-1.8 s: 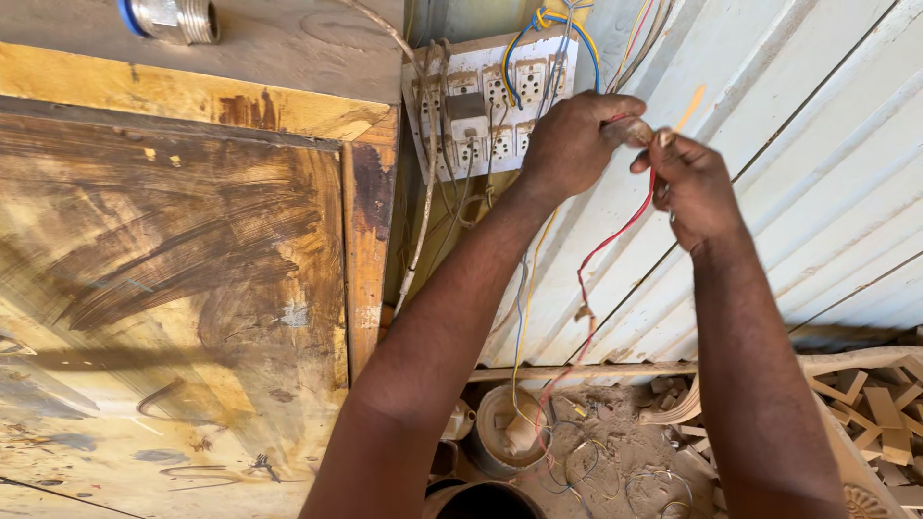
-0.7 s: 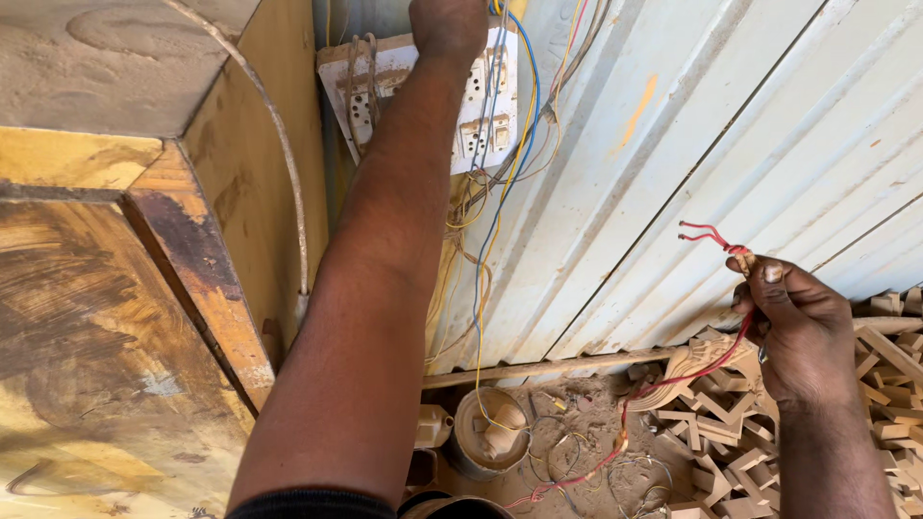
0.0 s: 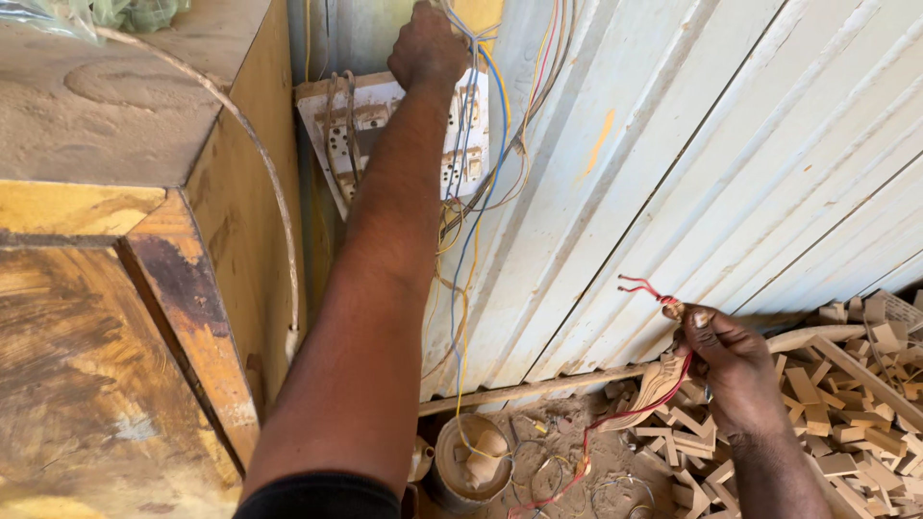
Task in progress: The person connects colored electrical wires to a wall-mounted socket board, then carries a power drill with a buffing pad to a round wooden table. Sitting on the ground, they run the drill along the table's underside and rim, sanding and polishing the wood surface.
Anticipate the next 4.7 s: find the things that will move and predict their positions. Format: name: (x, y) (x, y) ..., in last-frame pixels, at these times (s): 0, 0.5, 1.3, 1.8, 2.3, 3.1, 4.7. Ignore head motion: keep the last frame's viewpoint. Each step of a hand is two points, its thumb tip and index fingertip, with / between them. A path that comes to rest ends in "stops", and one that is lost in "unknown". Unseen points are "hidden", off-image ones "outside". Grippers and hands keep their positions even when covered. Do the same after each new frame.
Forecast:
red electrical wire: (684, 369) (695, 384) (685, 399) (680, 407) (679, 421) (625, 236) (470, 177)
blue and yellow wire pair: (500, 87) (504, 85) (495, 120) (493, 126) (571, 115) hidden hidden
small yellow-green packet: (712, 398) (719, 412) (709, 428) (705, 433) (704, 449) hidden hidden
left hand: (471, 31)/(443, 14) (439, 16)/(433, 19) (525, 190)/(495, 169) (490, 189)/(473, 167) (575, 162)/(580, 139) (553, 424)/(559, 402) (491, 19)/(491, 7)
right hand: (692, 321)/(676, 324) (704, 331)/(682, 337) (695, 350)/(677, 354) (689, 363)/(672, 360) (690, 376)/(671, 374) (642, 161)/(638, 150) (482, 61)/(467, 45)

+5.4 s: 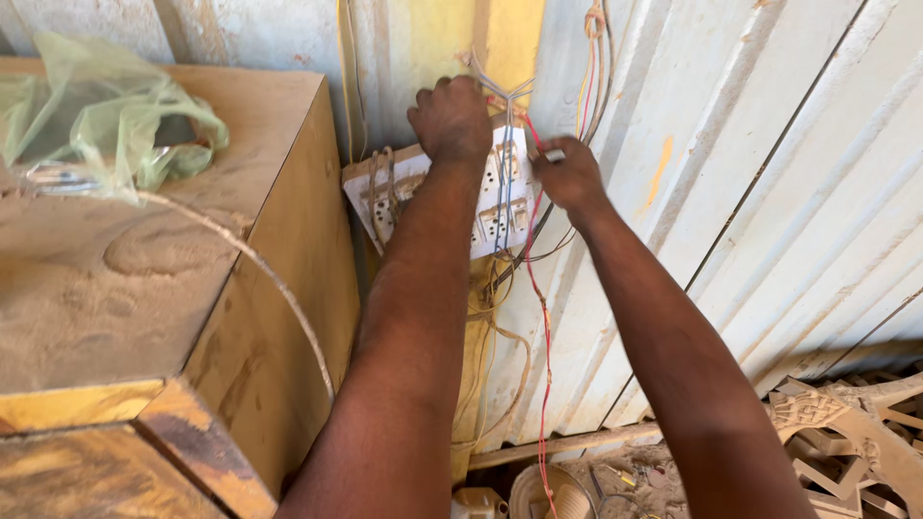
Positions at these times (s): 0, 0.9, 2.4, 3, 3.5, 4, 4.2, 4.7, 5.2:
red electrical wire: (535, 209) (544, 241) (535, 273) (533, 276) (531, 276) (532, 283) (530, 287) (535, 335) (535, 327)
small yellow-green packet: (554, 154) hidden (567, 227) (549, 234) (539, 235) (551, 231) (556, 230) (569, 226) (577, 227)
left hand: (475, 90)/(471, 91) (452, 173)/(445, 187) (512, 214)/(510, 201) (503, 206)/(501, 199) (492, 185)/(484, 176) (549, 425)/(545, 411) (514, 415)/(515, 409) (511, 186)/(515, 161) (521, 183)/(528, 170)
right hand: (530, 153)/(536, 144) (529, 127)/(518, 116) (522, 196)/(522, 197) (518, 193)/(512, 199) (514, 201)/(510, 191) (504, 182)/(504, 176) (506, 187)/(505, 174) (550, 178)/(547, 175) (562, 175)/(555, 183)

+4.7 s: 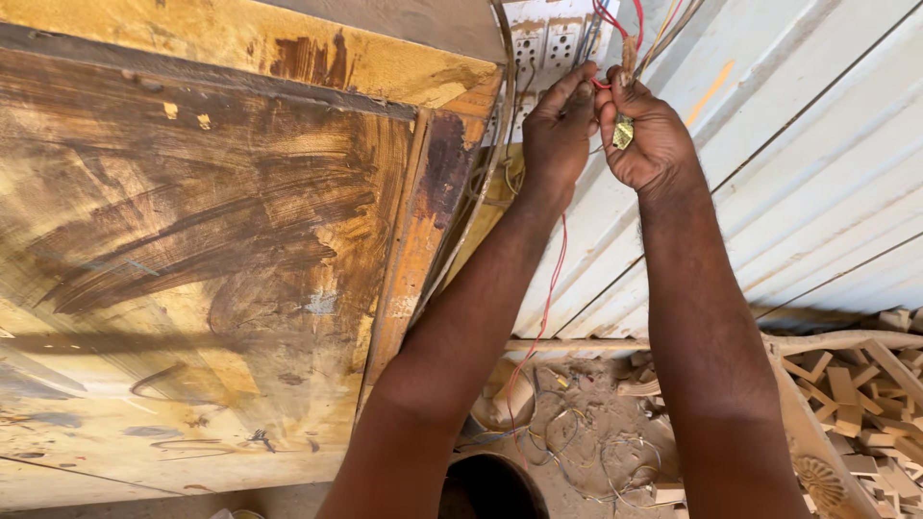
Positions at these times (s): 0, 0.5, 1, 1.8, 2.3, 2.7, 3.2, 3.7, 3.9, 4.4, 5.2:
red electrical wire: (564, 231) (565, 224) (563, 222) (559, 188) (552, 189) (548, 203) (544, 222) (537, 242) (536, 243) (509, 287) (529, 252)
left hand: (592, 72)/(601, 47) (601, 73)/(608, 61) (592, 72)/(587, 72) (497, 431)/(490, 416) (415, 456)/(405, 441) (400, 451)/(391, 442) (391, 460)/(382, 450) (389, 462)/(379, 451) (388, 464)/(379, 452) (373, 468)/(363, 460) (380, 462)/(367, 449)
right hand: (621, 77)/(617, 74) (634, 76)/(624, 84) (615, 83)/(613, 89) (583, 71)/(588, 57) (578, 50)/(581, 38) (601, 46)/(587, 29) (581, 60)/(543, 41) (555, 70)/(521, 60) (552, 71)/(522, 61) (558, 71)/(533, 62) (568, 39)/(581, 38)

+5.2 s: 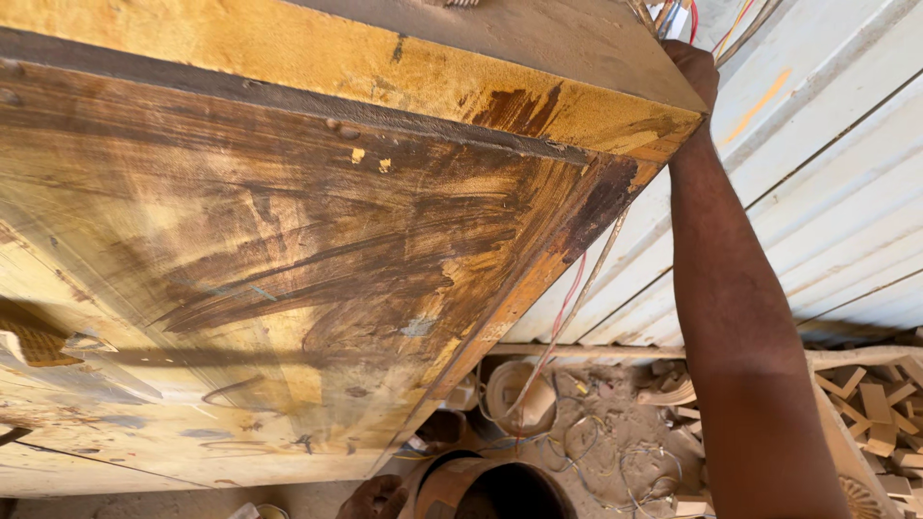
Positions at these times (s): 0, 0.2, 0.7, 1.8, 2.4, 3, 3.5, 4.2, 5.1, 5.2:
red electrical wire: (581, 268) (581, 273) (581, 278) (558, 331) (578, 286) (562, 334) (562, 334) hidden hidden hidden
left hand: (419, 474)/(404, 459) (417, 466)/(402, 457) (418, 456)/(401, 447) (426, 456)/(412, 443) (419, 465)/(402, 455) (437, 492)/(424, 476) outside outside outside outside
right hand: (631, 52)/(642, 51) (632, 52)/(645, 45) (624, 58)/(642, 71) (643, 56)/(637, 63) (636, 60)/(650, 54) (662, 212)/(671, 204) outside outside outside outside

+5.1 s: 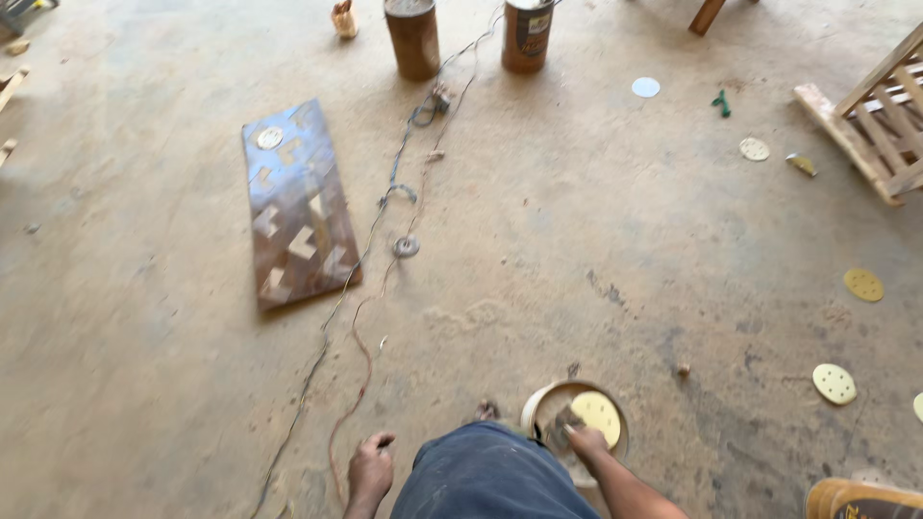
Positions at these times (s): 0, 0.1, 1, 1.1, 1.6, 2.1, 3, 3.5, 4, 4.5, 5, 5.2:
left hand: (383, 447)/(391, 433) (380, 428)/(387, 417) (509, 134)/(506, 137) (520, 128)/(515, 132) (532, 88)/(525, 96) outside/(562, 3) outside outside outside outside outside outside
right hand: (557, 419)/(567, 438) (535, 359)/(545, 376) (616, 218)/(620, 233) (621, 195)/(624, 209) (681, 45)/(681, 56) (681, 27)/(680, 30) outside outside outside outside outside outside

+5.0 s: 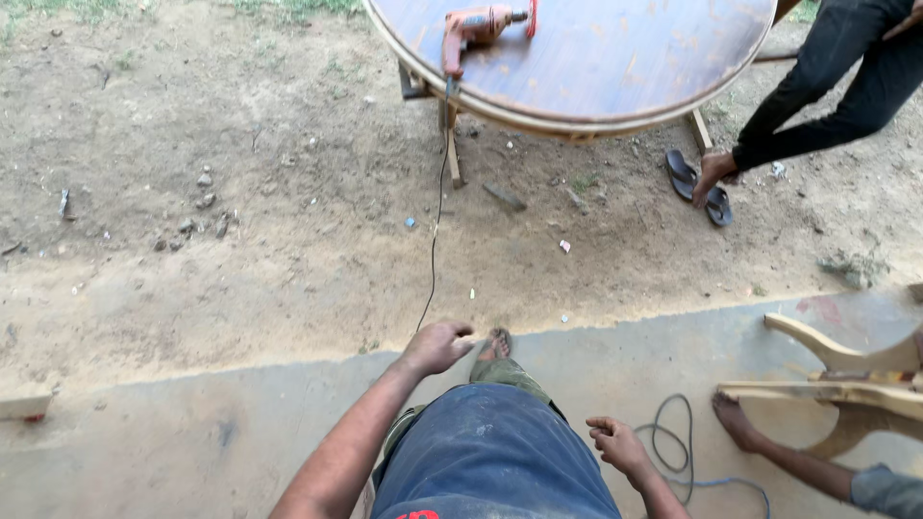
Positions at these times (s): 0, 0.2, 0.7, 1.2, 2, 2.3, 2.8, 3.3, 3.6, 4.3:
orange power drill with red buffing wheel: (476, 26) (476, 26) (478, 17) (487, 40) (465, 130) (432, 173) (425, 194) (456, 206) (476, 205) (490, 187)
left hand: (471, 345)/(469, 331) (448, 285)/(443, 276) (460, 65)/(445, 67) (481, 74)/(466, 81) (490, 198)/(483, 184) (461, 238)/(454, 232) (446, 238)/(437, 229) (469, 238)/(473, 227) (481, 231)/(477, 225) (494, 214)/(490, 202)
right hand: (590, 429)/(587, 422) (590, 368)/(587, 361) (578, 311)/(578, 310) (594, 279)/(594, 281) (471, 123)/(458, 137) (439, 159)/(424, 169) (424, 191)/(428, 189) (455, 222)/(453, 190) (466, 205)/(477, 180) (476, 189)/(488, 166)

